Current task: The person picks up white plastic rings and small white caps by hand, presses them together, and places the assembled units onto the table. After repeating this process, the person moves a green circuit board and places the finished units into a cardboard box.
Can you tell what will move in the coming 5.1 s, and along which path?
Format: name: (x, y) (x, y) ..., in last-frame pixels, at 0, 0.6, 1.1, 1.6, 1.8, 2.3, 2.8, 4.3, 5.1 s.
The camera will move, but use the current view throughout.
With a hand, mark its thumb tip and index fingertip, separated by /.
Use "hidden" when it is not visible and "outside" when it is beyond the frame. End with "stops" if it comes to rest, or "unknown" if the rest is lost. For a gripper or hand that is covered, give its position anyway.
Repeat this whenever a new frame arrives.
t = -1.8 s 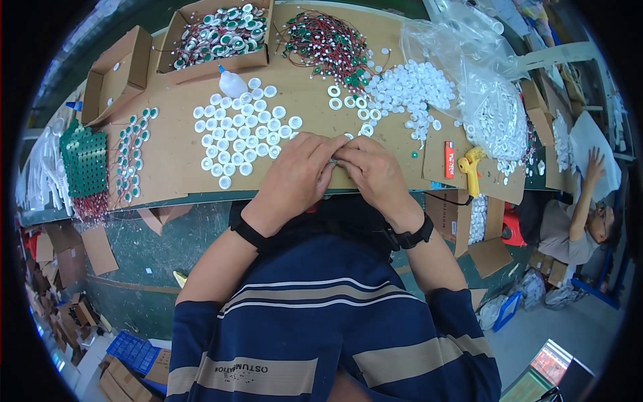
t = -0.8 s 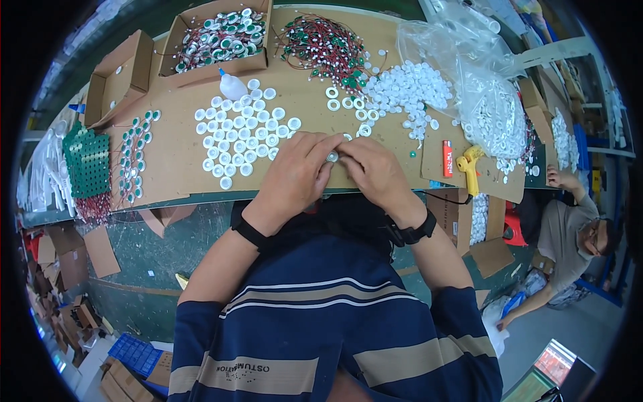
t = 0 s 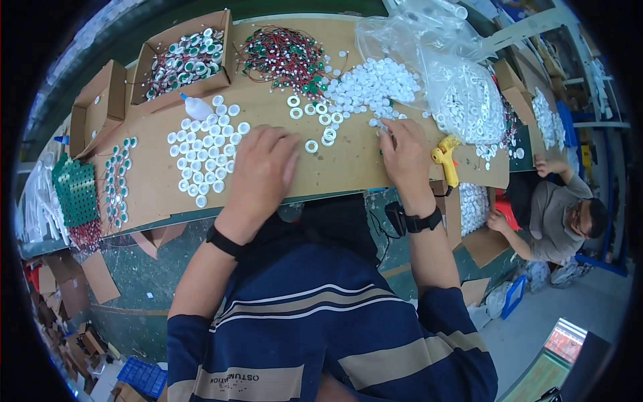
white plastic ring: (311, 147) (307, 155) (305, 169) (305, 171) (307, 170) (306, 171) (306, 170) hidden hidden
small white cap: (383, 129) (373, 127) (333, 166) (313, 169) (313, 169) (310, 170) (310, 170) hidden hidden
left hand: (289, 155)/(295, 138) (305, 165)/(309, 150) (302, 178)/(311, 156) (303, 180)/(316, 150) (300, 178)/(315, 149) (299, 178)/(313, 149) (299, 178)/(313, 150) (326, 147)/(332, 131) (317, 144)/(323, 130)
right hand: (385, 132)/(385, 121) (370, 133)/(374, 122) (336, 170)/(334, 160) (314, 174)/(313, 162) (315, 175)/(314, 163) (311, 176)/(310, 165) (311, 175)/(311, 166) (366, 137)/(365, 131) (353, 127)/(355, 118)

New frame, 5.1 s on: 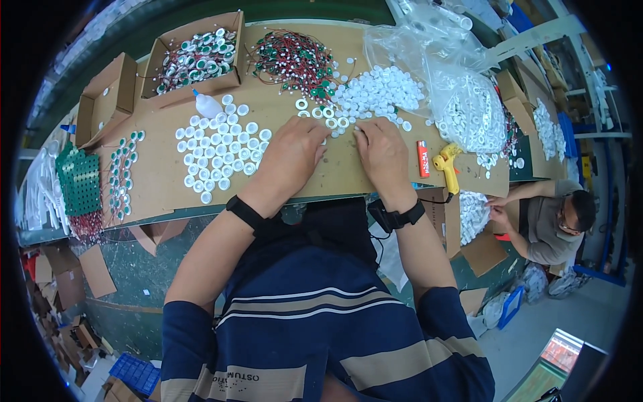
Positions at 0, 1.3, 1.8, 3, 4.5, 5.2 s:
white plastic ring: (323, 142) (309, 170) (307, 169) hidden hidden (273, 138)
white plastic ring: hidden (320, 140) (320, 140) (320, 140) (322, 141) (317, 157)
small white cap: (357, 129) (343, 166) (315, 168) hidden hidden hidden
small white cap: hidden hidden hidden hidden (378, 144) (339, 168)
left hand: (322, 147)/(328, 134) (306, 180)/(318, 159) (301, 176)/(317, 147) (303, 176)/(320, 145) (308, 153)/(317, 138) (308, 180)/(317, 167)
right hand: (357, 132)/(360, 124) (346, 174)/(344, 159) (318, 173)/(318, 161) (315, 174)/(315, 167) (379, 146)/(382, 142) (344, 174)/(344, 164)

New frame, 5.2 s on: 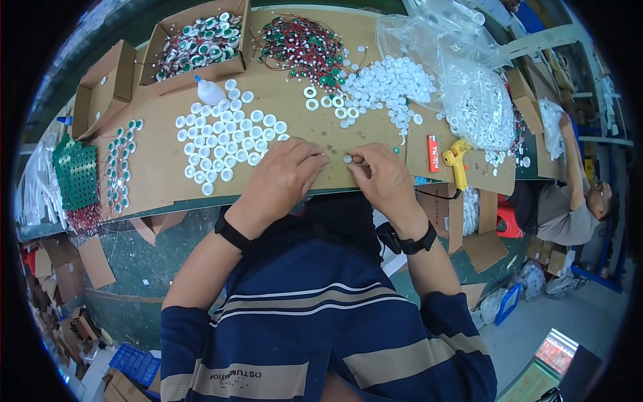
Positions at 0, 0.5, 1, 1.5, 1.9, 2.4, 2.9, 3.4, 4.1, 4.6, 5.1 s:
white plastic ring: (326, 148) (322, 159) (323, 160) (323, 162) (320, 161) hidden hidden hidden hidden hidden hidden
white plastic ring: (341, 113) (341, 113) (341, 113) (341, 113) (341, 113) (341, 113) (341, 113) (341, 113) (339, 112) (328, 139) hidden
small white cap: (348, 159) (335, 158) (327, 159) (323, 160) (320, 162) hidden hidden hidden hidden hidden hidden
small white cap: hidden hidden hidden hidden hidden hidden hidden (352, 125) (336, 140) (323, 152) (335, 159)
left hand: (315, 171)/(325, 157) (314, 169)/(330, 143) (313, 167)/(330, 141) (315, 166)/(329, 140) (317, 168)/(328, 148) (297, 151)/(306, 138) (336, 148)/(348, 129) (317, 172)/(330, 156) (319, 174)/(335, 154) (300, 155)/(316, 130) (318, 159)/(334, 138)
right hand: (353, 165)/(353, 156) (338, 165)/(337, 152) (326, 164)/(329, 155) (327, 164)/(325, 156) (341, 158)/(340, 148) (400, 129)/(401, 123) (364, 151)/(365, 148) (356, 135)/(358, 125) (345, 126)/(343, 118) (334, 154)/(331, 143) (340, 172)/(338, 163)

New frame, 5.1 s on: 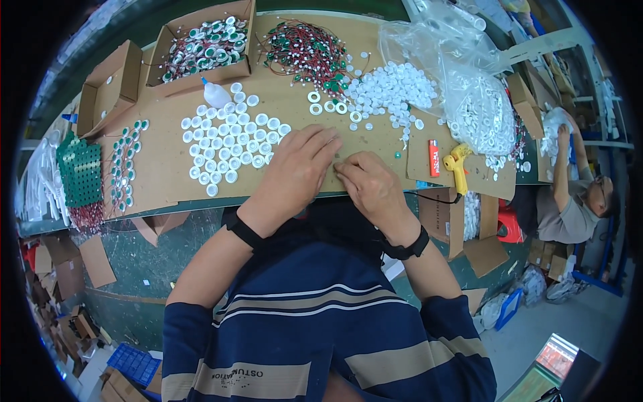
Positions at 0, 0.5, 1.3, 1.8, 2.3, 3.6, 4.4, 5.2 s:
white plastic ring: (315, 109) (315, 109) (315, 109) (315, 109) (315, 109) (327, 142) (325, 155) (325, 158)
small white cap: hidden hidden hidden hidden hidden (352, 157) (349, 157) (333, 156)
left hand: (321, 162)/(337, 142) (319, 175)/(330, 159) (315, 173)/(323, 151) (316, 172)/(320, 151) (317, 172)/(326, 150) (316, 167)/(329, 144) (312, 170)/(324, 142) (316, 166)/(331, 135)
right hand: (343, 175)/(340, 167) (351, 175)/(350, 162) (338, 166)/(333, 154) (334, 167)/(327, 156) (339, 163)/(333, 153) (354, 160)/(352, 150) (352, 163)/(350, 151) (335, 160)/(334, 150)

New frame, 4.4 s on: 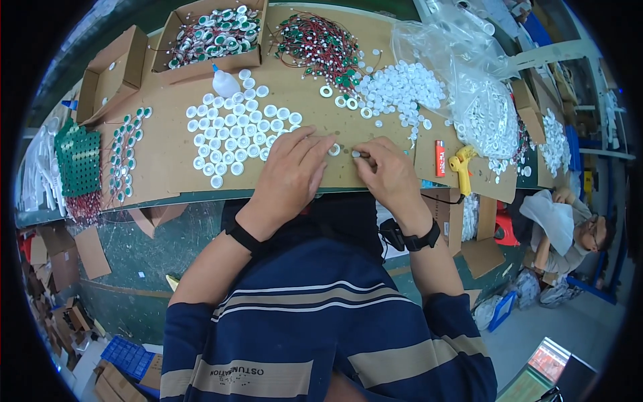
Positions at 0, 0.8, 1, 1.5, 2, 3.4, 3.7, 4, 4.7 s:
white plastic ring: (334, 150) (333, 153) (335, 153) (338, 155) (340, 156) (338, 155) (317, 142) (295, 129) (293, 129)
small white cap: (356, 154) (340, 152) (346, 151) (342, 154) (341, 156) (338, 155) hidden hidden hidden
left hand: (318, 165)/(333, 137) (323, 161)/(340, 130) (327, 160)/(344, 130) (331, 164)/(347, 134) (331, 165)/(348, 132) (330, 162)/(345, 136) (335, 173)/(346, 162) (304, 157)/(311, 146) (319, 120)/(330, 102)
right hand: (359, 160)/(357, 147) (342, 156)/(341, 145) (349, 157)/(349, 147) (346, 160)/(344, 147) (346, 160)/(342, 148) (349, 159)/(346, 151) (372, 150)/(369, 144) (385, 136)/(385, 130) (353, 158)/(354, 148)

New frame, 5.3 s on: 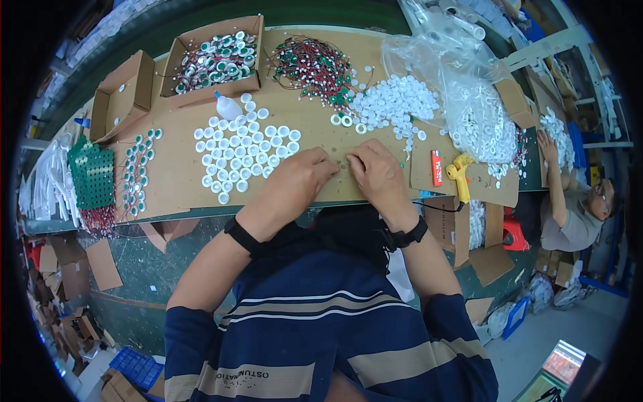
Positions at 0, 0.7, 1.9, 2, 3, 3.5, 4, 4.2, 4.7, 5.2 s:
white plastic ring: (336, 120) (336, 120) (336, 120) (336, 120) (336, 120) (336, 120) (333, 129) (330, 152) (331, 162) (332, 173)
small white cap: (349, 164) (350, 161) (337, 170) (336, 171) hidden hidden hidden hidden hidden hidden
left hand: (324, 181)/(332, 171) (326, 177)/(332, 161) (323, 177)/(325, 165) (323, 177)/(325, 166) (327, 187)/(335, 173) (327, 157)/(333, 131) (323, 159)/(332, 137) (319, 177)/(329, 159) (326, 181)/(333, 169) (325, 182)/(337, 160)
right hand: (352, 159)/(351, 153) (353, 165)/(351, 155) (339, 175)/(337, 164) (339, 176)/(336, 165) (372, 152)/(369, 144) (371, 144)/(373, 136) (361, 164)/(364, 156) (359, 166)/(361, 159) (366, 155)/(366, 148) (360, 169)/(360, 157)

